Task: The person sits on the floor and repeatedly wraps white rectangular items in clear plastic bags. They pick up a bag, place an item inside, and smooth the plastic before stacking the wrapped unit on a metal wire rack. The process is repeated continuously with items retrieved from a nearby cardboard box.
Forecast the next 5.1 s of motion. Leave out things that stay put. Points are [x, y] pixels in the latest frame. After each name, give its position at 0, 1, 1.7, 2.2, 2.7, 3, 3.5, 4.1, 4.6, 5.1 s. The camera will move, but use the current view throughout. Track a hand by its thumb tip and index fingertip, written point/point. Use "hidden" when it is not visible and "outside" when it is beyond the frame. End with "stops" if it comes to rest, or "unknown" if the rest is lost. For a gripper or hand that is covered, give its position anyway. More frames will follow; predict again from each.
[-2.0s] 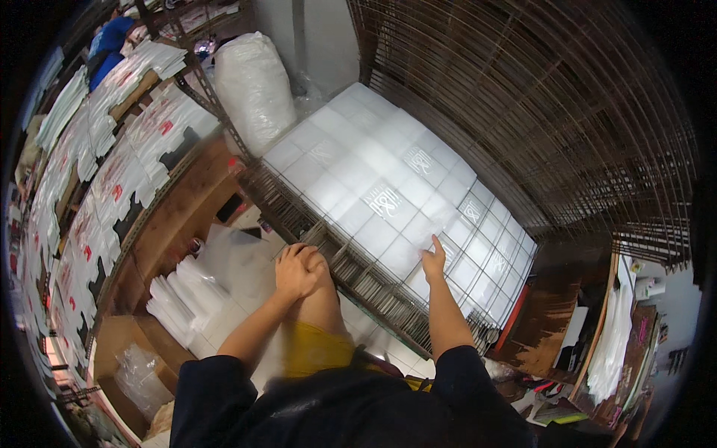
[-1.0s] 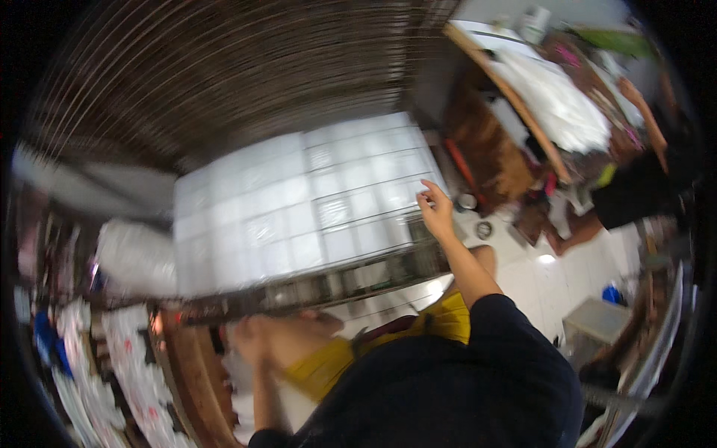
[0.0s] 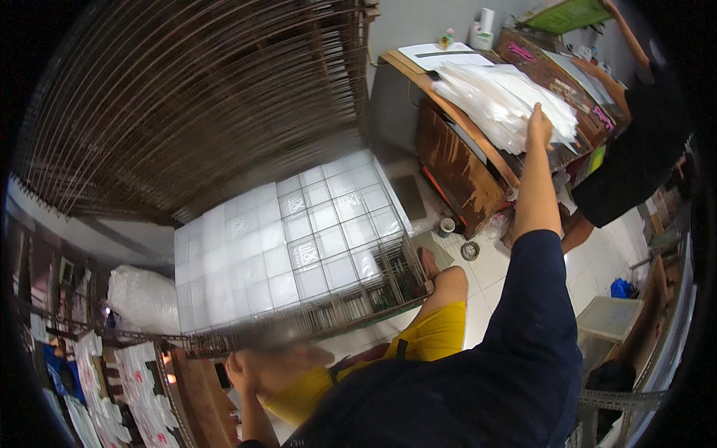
translucent plastic bag with white logo: [524, 97] [270, 269] [294, 207] [302, 201] [304, 200] [301, 200] stops
right hand: [537, 102]/[536, 110] [306, 221]/[264, 214] [364, 193]/[358, 177] [364, 192]/[359, 177] [365, 191]/[360, 176] [364, 189]/[362, 176] [399, 197]/[399, 186] [467, 165]/[467, 155] [572, 128]/[564, 124] [576, 119]/[557, 118]

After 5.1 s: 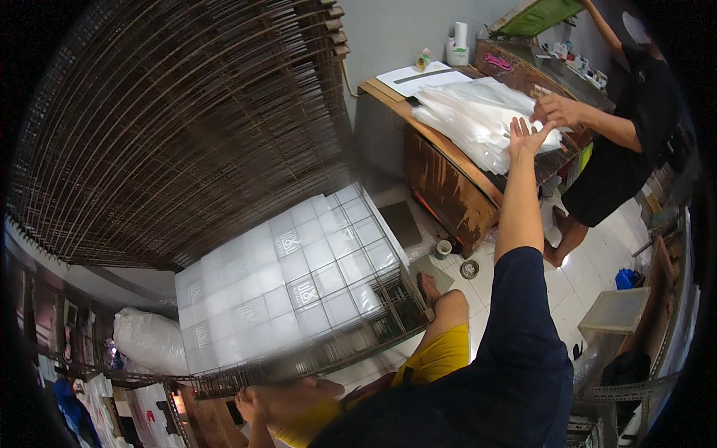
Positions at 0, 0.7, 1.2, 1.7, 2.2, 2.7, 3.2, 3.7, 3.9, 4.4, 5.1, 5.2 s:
translucent plastic bag with white logo: [504, 110] [440, 78] [277, 292] [308, 304] [296, 284] [308, 289] stops
left hand: [255, 392]/[243, 389] [285, 380]/[269, 370] [273, 374]/[328, 346] [275, 353]/[275, 344] [268, 338]/[261, 332] [279, 341]/[272, 336] [278, 341]/[273, 337] [278, 343]/[274, 339] [279, 342]/[274, 339] [275, 344]/[266, 343] [373, 395]/[368, 392] [376, 393]/[368, 392]
right hand: [552, 123]/[533, 125] [425, 45]/[438, 12] [269, 230]/[249, 189] [362, 233]/[341, 213] [370, 249]/[364, 239] [378, 274]/[372, 262] [378, 273]/[373, 264] [381, 275]/[375, 265] [382, 275]/[376, 265] [382, 276]/[377, 266] [443, 330]/[441, 321] [439, 344]/[438, 333]

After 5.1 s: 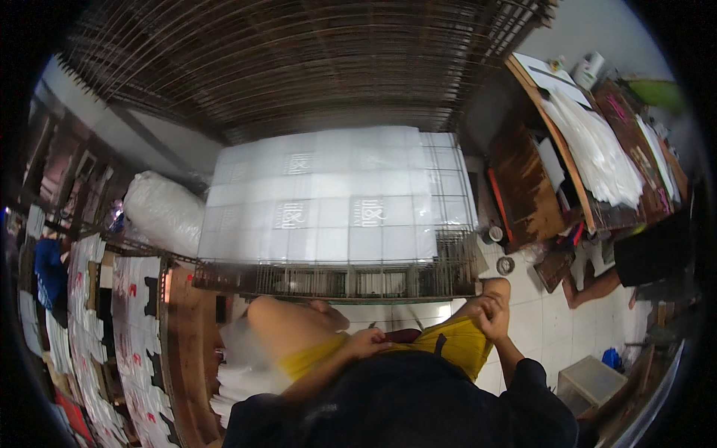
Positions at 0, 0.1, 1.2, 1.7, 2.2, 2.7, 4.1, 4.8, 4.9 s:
left hand: [391, 345]/[385, 340] [392, 345]/[381, 340] [364, 327]/[357, 323] [366, 322]/[357, 314] [365, 317]/[356, 311] [370, 319]/[361, 309] [386, 322]/[376, 314] [376, 326]/[367, 316] [375, 327]/[367, 318]
right hand: [483, 310]/[485, 301] [475, 321]/[478, 311] [467, 318]/[472, 304] [467, 321]/[472, 307] [472, 319]/[475, 308] [472, 316]/[477, 306] [473, 316]/[478, 306] [603, 232]/[605, 229] [629, 223]/[631, 221]

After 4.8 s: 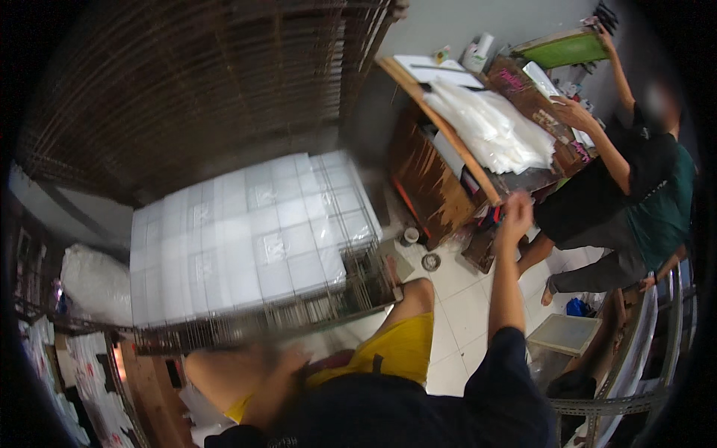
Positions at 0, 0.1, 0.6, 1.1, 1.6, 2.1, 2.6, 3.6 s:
translucent plastic bag with white logo: [506, 123] [506, 123] [506, 123] [503, 122] [505, 131] [452, 236] [352, 251] [320, 231]
left hand: [313, 355]/[304, 348] [313, 357]/[303, 350] [306, 356]/[298, 348] [336, 324]/[331, 311] [364, 306]/[364, 293] [284, 271]/[371, 282] [265, 299]/[274, 275] [248, 286]/[247, 265]
right hand: [510, 200]/[512, 196] [538, 182]/[540, 178] [543, 156]/[537, 169] [518, 121]/[516, 125] [544, 136]/[549, 131] [560, 247]/[568, 228] [447, 177]/[450, 168] [428, 141]/[428, 125]

